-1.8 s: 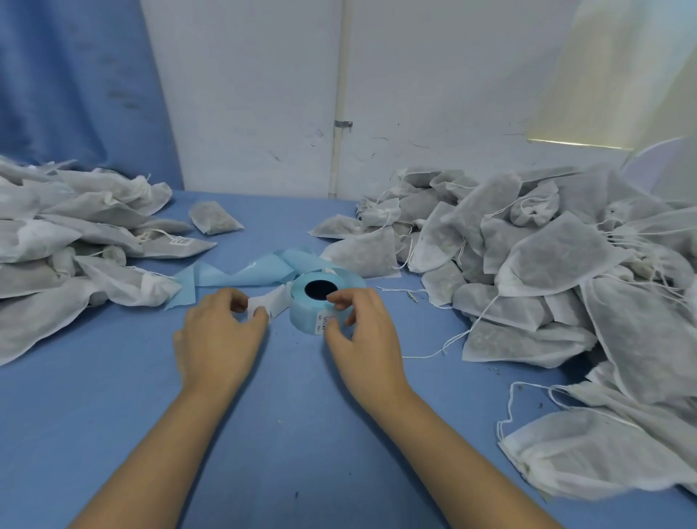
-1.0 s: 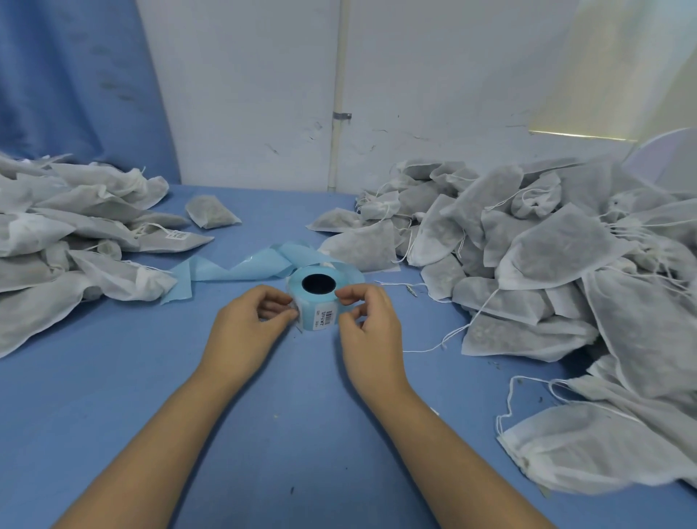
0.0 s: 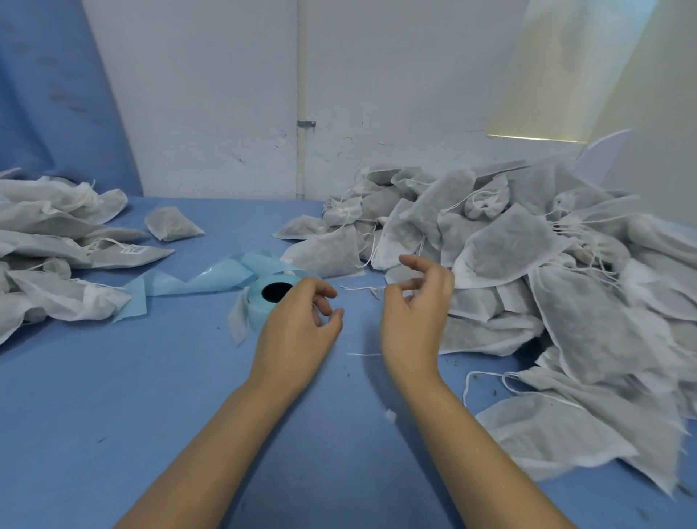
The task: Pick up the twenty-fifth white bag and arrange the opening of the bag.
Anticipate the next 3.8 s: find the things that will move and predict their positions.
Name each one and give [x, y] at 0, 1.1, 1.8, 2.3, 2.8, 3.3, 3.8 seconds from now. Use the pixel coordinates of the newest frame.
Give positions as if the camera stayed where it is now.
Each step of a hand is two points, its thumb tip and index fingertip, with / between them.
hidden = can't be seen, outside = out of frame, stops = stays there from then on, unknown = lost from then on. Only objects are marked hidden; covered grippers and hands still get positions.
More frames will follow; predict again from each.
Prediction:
white drawstring bag: [506, 249] [389, 277] [377, 291] [380, 295] [380, 296] [354, 286] [353, 299]
left hand: [340, 310]/[337, 297] [339, 283]/[354, 287] [351, 326]/[365, 302] [362, 336]/[368, 310] [347, 320]/[347, 326] [353, 317]/[362, 312] [358, 323]/[363, 327]
right hand: [396, 290]/[400, 258] [376, 320]/[359, 284] [353, 320]/[339, 324] [376, 308]/[366, 305] [388, 308]/[388, 327] [376, 324]/[365, 288] [372, 309]/[363, 303]

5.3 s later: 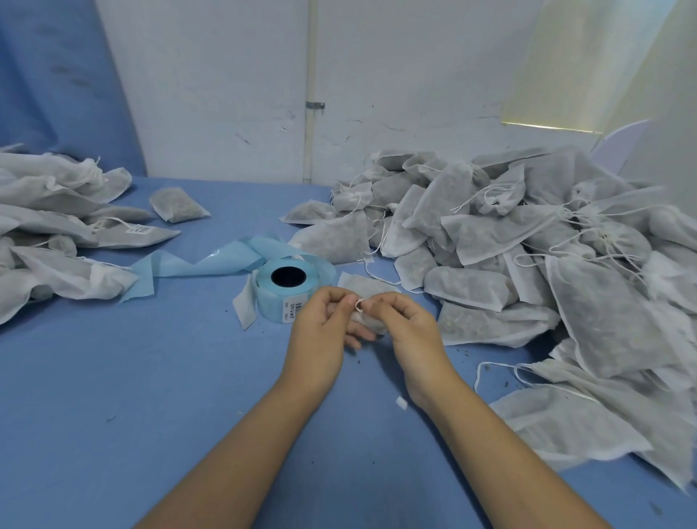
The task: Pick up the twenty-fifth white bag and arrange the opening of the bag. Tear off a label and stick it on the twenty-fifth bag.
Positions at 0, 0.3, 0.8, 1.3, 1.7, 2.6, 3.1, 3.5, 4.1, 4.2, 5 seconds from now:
white drawstring bag: [366, 293] [365, 292] [363, 296] [362, 294] [374, 295] [355, 288] [337, 284] [291, 281] [283, 337] [284, 338] [288, 339]
left hand: [352, 295]/[359, 302] [363, 298]/[372, 306] [352, 300]/[359, 308] [342, 297]/[356, 298] [356, 314]/[356, 306] [318, 286]/[327, 248] [343, 272]/[295, 255] [289, 269]/[286, 255] [270, 336]/[287, 282] [272, 333]/[290, 285] [274, 331]/[304, 283]
right hand: [361, 304]/[365, 312] [378, 291]/[381, 300] [388, 287]/[386, 294] [391, 287]/[388, 297] [404, 295]/[404, 301] [373, 290]/[384, 292] [354, 291]/[363, 294] [326, 307]/[323, 306] [320, 316]/[318, 280] [321, 315]/[320, 287] [324, 303]/[325, 304]

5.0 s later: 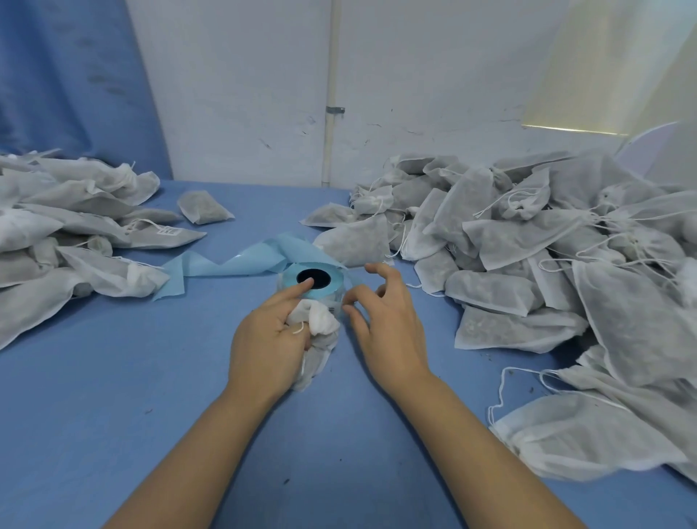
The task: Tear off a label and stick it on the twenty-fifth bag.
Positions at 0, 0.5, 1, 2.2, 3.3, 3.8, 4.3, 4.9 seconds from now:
blue label roll: [313, 287] [326, 288] [324, 288] [341, 292] stops
white drawstring bag: [315, 339] [325, 342] [328, 340] [343, 322] [345, 321] [372, 295] [366, 295] [304, 226]
white barcode label: hidden [353, 305] hidden [405, 315] [359, 337] [384, 314] [369, 312] [317, 233]
left hand: [301, 331]/[330, 285] [311, 334]/[339, 308] [316, 331]/[337, 301] [344, 309]/[340, 288] [345, 296]/[354, 282] [386, 308]/[379, 341] [361, 303]/[385, 326] [318, 261]/[319, 261]
right hand: [348, 305]/[348, 306] [374, 298]/[370, 296] [335, 310]/[346, 290] [412, 311]/[422, 270] [328, 336]/[341, 325] [367, 294]/[364, 321] [378, 289]/[355, 311] [391, 297]/[367, 305]

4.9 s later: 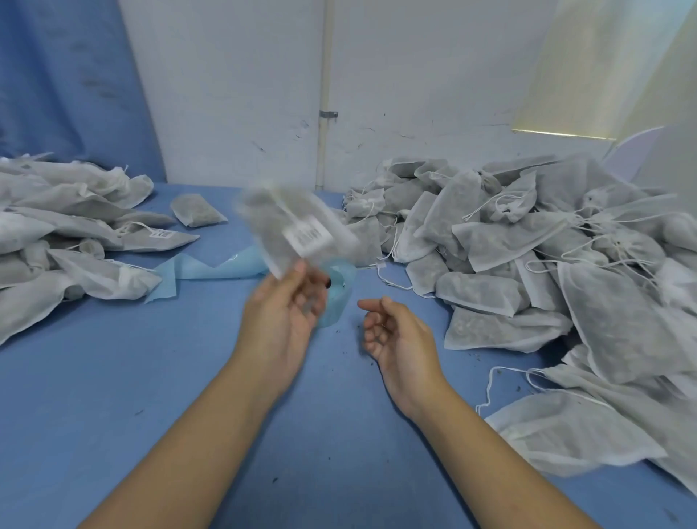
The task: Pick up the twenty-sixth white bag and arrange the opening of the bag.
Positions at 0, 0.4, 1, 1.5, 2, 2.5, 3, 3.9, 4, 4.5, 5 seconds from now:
blue label roll: [330, 296] [330, 296] [330, 296] [330, 296] [330, 296] [330, 296] [330, 296] [328, 283] [320, 286] [299, 283] [290, 293]
white drawstring bag: [294, 228] [65, 312] stops
white drawstring bag: [482, 293] [482, 293] [487, 290] [435, 261] [407, 284] [397, 290] [399, 285] [402, 284] [401, 284] stops
white barcode label: [307, 236] [12, 287] hidden hidden hidden hidden hidden hidden hidden hidden hidden
left hand: [308, 262]/[308, 263] [339, 286]/[349, 260] [382, 315]/[401, 307] [370, 312]/[376, 277] [376, 311]/[363, 300] [374, 318]/[382, 319] [377, 318]/[387, 301] [342, 289]/[348, 275] [328, 286]/[327, 273] [303, 289]/[295, 295] [386, 302]/[370, 300]
right hand: [381, 298]/[357, 306] [384, 305]/[369, 295] [429, 308]/[468, 273] [433, 300]/[413, 271] [426, 306]/[403, 294] [392, 308]/[416, 297] [381, 316]/[372, 321] [396, 308]/[386, 306] [395, 310]/[386, 309] [385, 310]/[378, 310] [385, 299]/[378, 298]

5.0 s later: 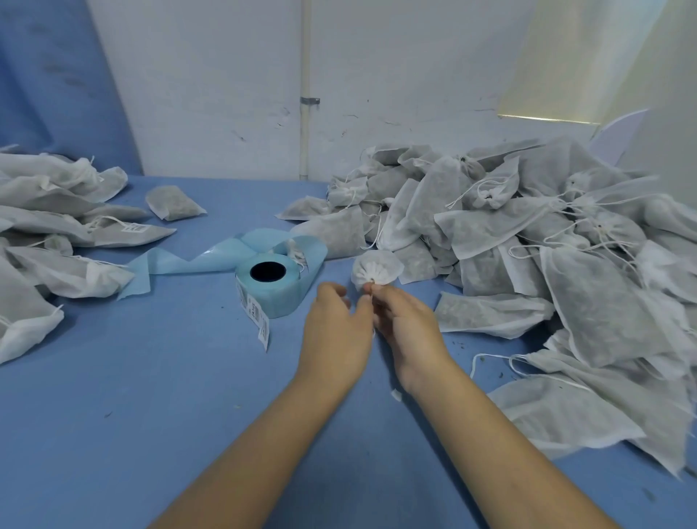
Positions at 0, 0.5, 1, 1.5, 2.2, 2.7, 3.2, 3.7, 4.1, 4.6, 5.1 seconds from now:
white drawstring bag: [377, 269] [381, 268] [351, 268] [342, 267] [352, 281] [351, 281] [357, 273] [355, 270] [353, 272] [347, 272] [346, 280]
left hand: [367, 292]/[352, 291] [353, 307]/[355, 311] [359, 307]/[366, 294] [345, 291]/[362, 283] [354, 292]/[363, 302] [341, 287]/[350, 298] [347, 291]/[359, 297] [349, 292]/[359, 299] [344, 292]/[353, 302] [353, 329]/[367, 302] [340, 303]/[341, 291]
right hand: [367, 289]/[359, 289] [383, 288]/[377, 289] [371, 300]/[372, 310] [374, 312]/[356, 275] [372, 291]/[373, 283] [349, 302]/[346, 297] [352, 304]/[353, 307] [372, 289]/[367, 292] [378, 285]/[381, 288] [390, 280]/[388, 289] [388, 300]/[387, 280]

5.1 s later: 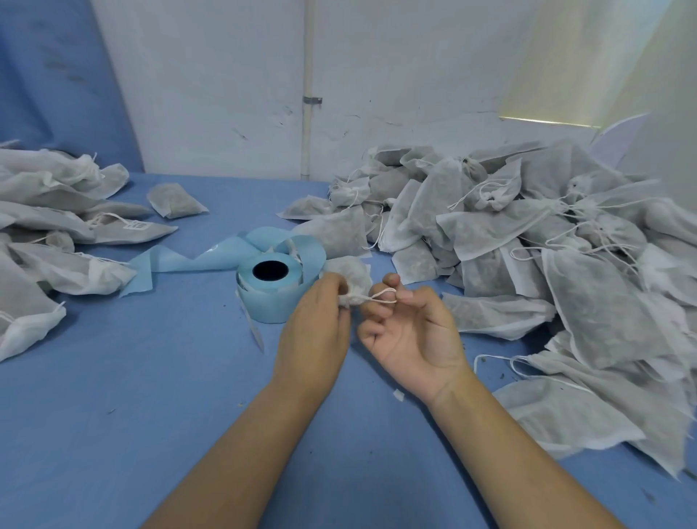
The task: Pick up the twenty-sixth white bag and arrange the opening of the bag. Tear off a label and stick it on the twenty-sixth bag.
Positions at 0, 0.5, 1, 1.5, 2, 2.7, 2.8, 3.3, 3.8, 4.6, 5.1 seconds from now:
white drawstring bag: [350, 279] [346, 272] [331, 266] [336, 271] [325, 266] [298, 249] [298, 250] [222, 313] [240, 332] [248, 331] [265, 269]
white barcode label: [257, 335] [257, 335] [257, 335] [257, 335] [257, 335] [273, 318] [275, 316] [285, 307] [286, 305] [297, 294] [336, 267]
left hand: [343, 303]/[344, 291] [321, 278]/[327, 259] [293, 263]/[296, 252] [323, 272]/[322, 237] [340, 260]/[295, 225] [297, 229]/[288, 210] [295, 230]/[288, 210] [214, 293]/[239, 273] [241, 318]/[280, 279] [250, 308]/[262, 317] [262, 256]/[266, 230]
right hand: [392, 300]/[391, 280] [358, 303]/[361, 290] [361, 282]/[359, 283] [357, 285]/[357, 285] [353, 284]/[349, 284] [260, 338]/[267, 335] [266, 329]/[273, 341] [294, 303]/[299, 311] [299, 295]/[303, 306] [310, 292]/[305, 300] [343, 268]/[346, 284]

